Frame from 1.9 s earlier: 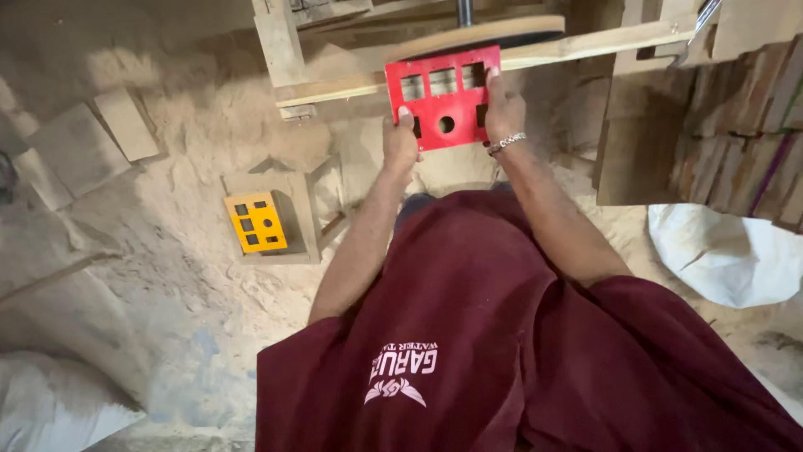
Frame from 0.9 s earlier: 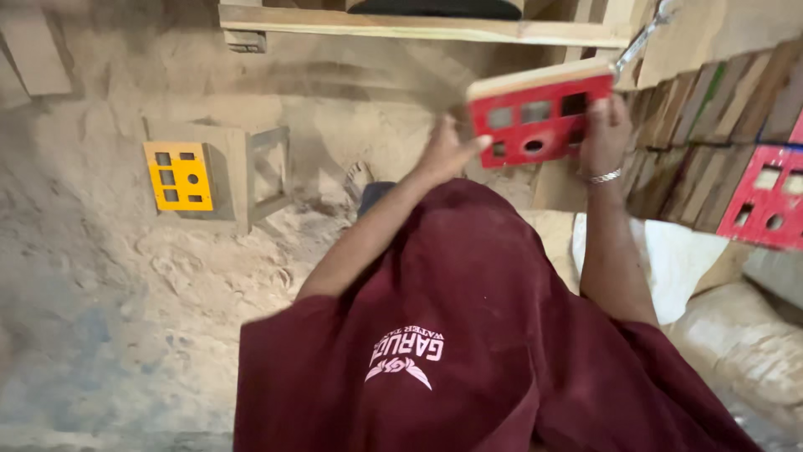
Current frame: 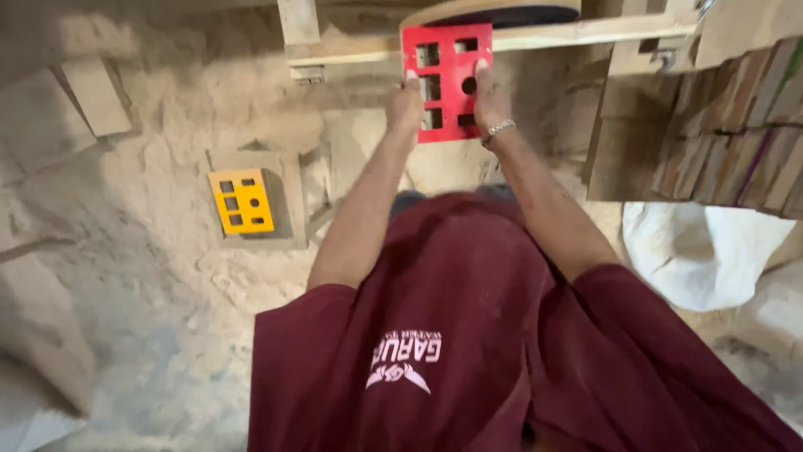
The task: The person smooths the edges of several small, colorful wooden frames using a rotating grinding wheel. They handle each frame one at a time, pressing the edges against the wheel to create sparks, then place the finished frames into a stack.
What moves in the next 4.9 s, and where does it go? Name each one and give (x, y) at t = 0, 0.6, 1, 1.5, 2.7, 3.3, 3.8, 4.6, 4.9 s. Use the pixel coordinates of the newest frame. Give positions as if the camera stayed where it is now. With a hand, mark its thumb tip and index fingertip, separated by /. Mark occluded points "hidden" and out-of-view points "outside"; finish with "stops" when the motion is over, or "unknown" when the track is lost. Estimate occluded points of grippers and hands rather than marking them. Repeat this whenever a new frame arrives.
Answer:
red wooden frame with cutouts: (448, 83) (523, 86) (563, 60) (531, 193) (456, 83) (581, 87) (626, 136) (475, 86) (505, 95)
left hand: (413, 75)/(421, 87) (470, 84)/(476, 95) (511, 60)/(513, 74) (495, 157)/(479, 125) (402, 91)/(408, 103) (501, 85)/(497, 100) (548, 107)/(517, 90) (432, 72)/(436, 79) (452, 92)/(456, 99)
right hand: (485, 66)/(480, 76) (550, 79)/(531, 110) (594, 57)/(572, 86) (549, 140)/(557, 145) (499, 73)/(485, 104) (607, 73)/(578, 103) (644, 93)/(643, 109) (498, 62)/(491, 80) (521, 84)/(513, 114)

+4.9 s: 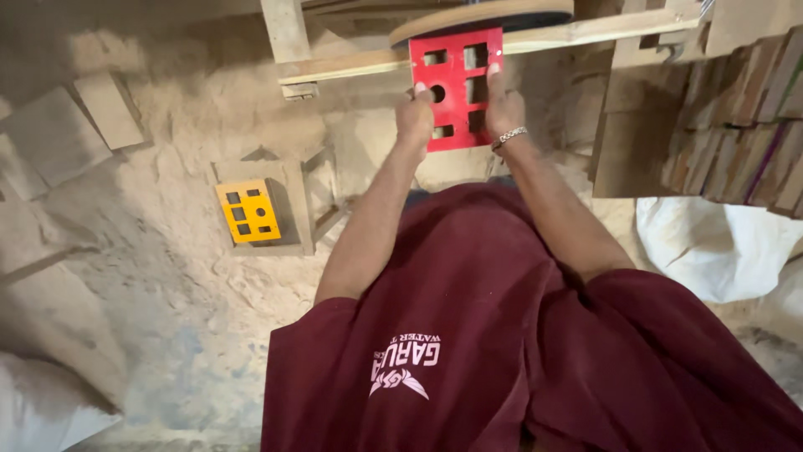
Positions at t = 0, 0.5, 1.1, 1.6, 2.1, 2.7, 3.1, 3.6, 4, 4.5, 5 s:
red wooden frame with cutouts: (458, 89) (502, 75) (597, 92) outside outside outside outside outside stops
yellow wooden frame with cutouts: (248, 211) (248, 211) (248, 211) (248, 211) (248, 211) (248, 211) (170, 274) (298, 241) (456, 214) (431, 93) (465, 98)
left hand: (424, 85)/(431, 92) (467, 77)/(473, 83) (562, 110)/(565, 90) outside (395, 211)/(395, 212) (290, 232)/(265, 230) (257, 234)/(248, 230) (359, 203)/(371, 201) (417, 186)/(396, 167) (394, 81)/(408, 88) (424, 101)/(429, 106)
right hand: (494, 68)/(493, 99) (544, 56)/(534, 92) (634, 129)/(699, 99) outside (799, 146)/outside (526, 248)/(529, 223) (553, 239)/(559, 217) (412, 241)/(417, 188) (504, 198)/(509, 172) (488, 55)/(473, 65) (521, 65)/(504, 85)

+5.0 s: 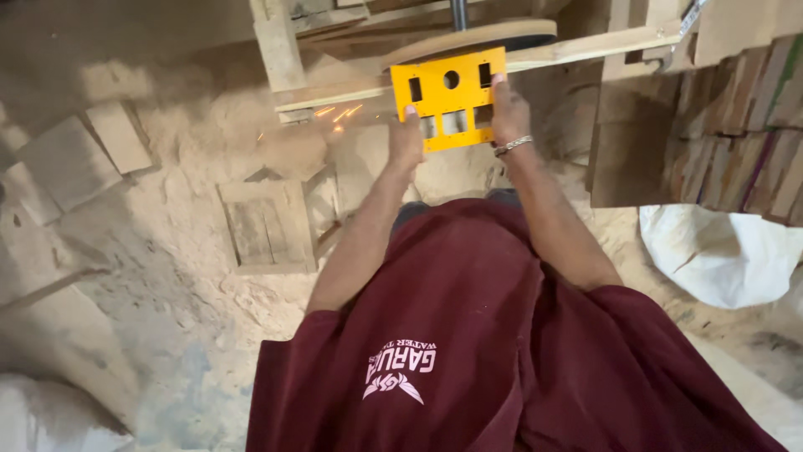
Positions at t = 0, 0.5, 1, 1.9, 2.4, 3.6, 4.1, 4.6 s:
yellow wooden frame with cutouts: (450, 99) (570, 75) (533, 167) (500, 97) (586, 79) (441, 145) (532, 127) (606, 161)
left hand: (410, 107)/(414, 114) (518, 72)/(499, 86) (471, 193)/(459, 166) (450, 107)/(455, 117) (538, 81)/(537, 94) (409, 133)/(421, 135) (492, 117)/(488, 124) (562, 133)/(515, 95)
right hand: (500, 77)/(484, 96) (618, 52)/(595, 78) (592, 173)/(580, 141) (538, 76)/(523, 97) (633, 48)/(617, 79) (473, 117)/(467, 140) (567, 100)/(546, 129) (631, 119)/(629, 130)

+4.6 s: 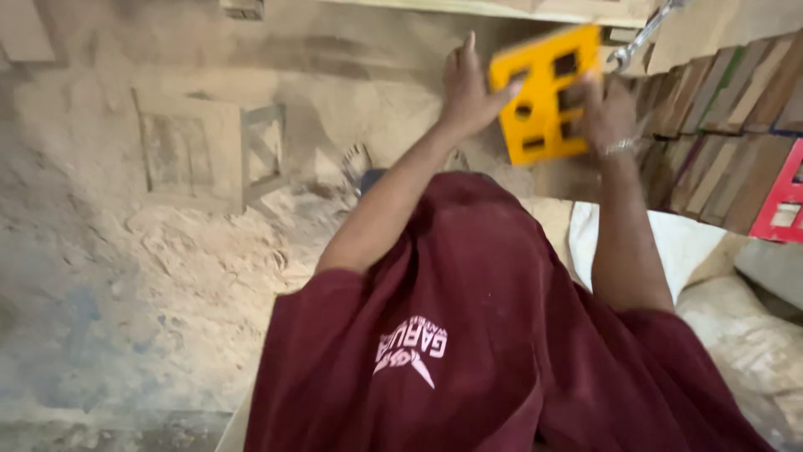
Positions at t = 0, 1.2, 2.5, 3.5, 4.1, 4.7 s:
yellow wooden frame with cutouts: (547, 95) (448, 71) (459, 127) (449, 100) (484, 90) (620, 208)
left hand: (513, 75)/(467, 27) (405, 71)/(413, 82) (431, 118)/(431, 103) (412, 91)/(416, 95) (447, 62)/(443, 72) (577, 181)/(590, 165)
right hand: (582, 64)/(583, 82) (502, 52)/(482, 75) (504, 91)/(530, 52) (484, 82)/(466, 101) (523, 66)/(507, 86) (550, 267)/(609, 243)

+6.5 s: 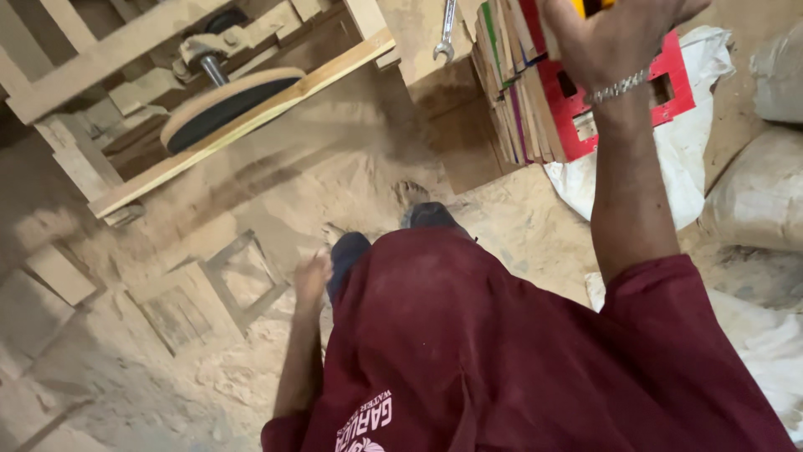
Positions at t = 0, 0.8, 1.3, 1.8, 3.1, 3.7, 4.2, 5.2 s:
magenta wooden frame with cutouts: hidden hidden hidden hidden (188, 306) (202, 365) (202, 290) (196, 268)
stack of colorful wooden frames: hidden hidden hidden hidden (200, 322) (177, 324) (193, 287) (207, 181)
left hand: (323, 253)/(325, 254) (344, 334)/(344, 332) (409, 342)/(401, 342) (360, 337)/(358, 338) (168, 357)/(162, 336) (204, 352)/(213, 331) (166, 329)/(188, 311) (186, 287)/(181, 289)

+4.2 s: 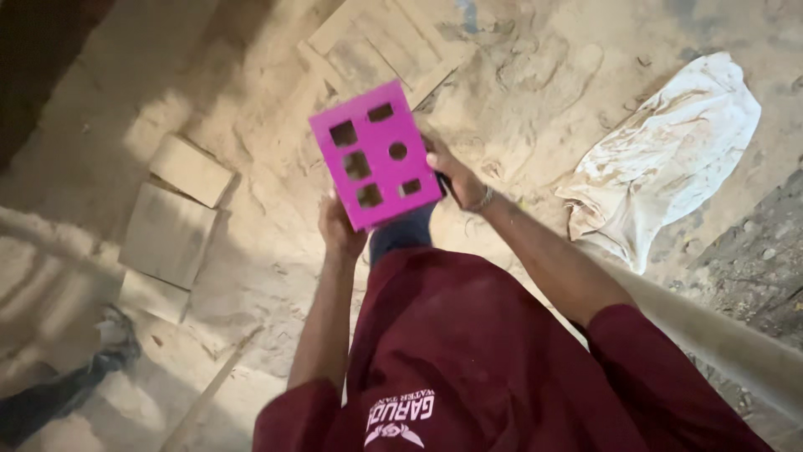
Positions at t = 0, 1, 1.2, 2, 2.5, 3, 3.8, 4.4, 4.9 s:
magenta wooden frame with cutouts: (375, 153) (349, 111) (335, 96) outside outside outside outside outside outside
stack of colorful wooden frames: (440, 183) outside stops
left hand: (326, 189)/(350, 173) (337, 134)/(329, 134) (320, 118)/(318, 129) (540, 7)/(542, 2) outside outside outside outside outside
right hand: (432, 156)/(414, 127) (415, 124)/(417, 110) (492, 154)/(489, 146) (572, 28)/(598, 3) outside outside outside outside outside

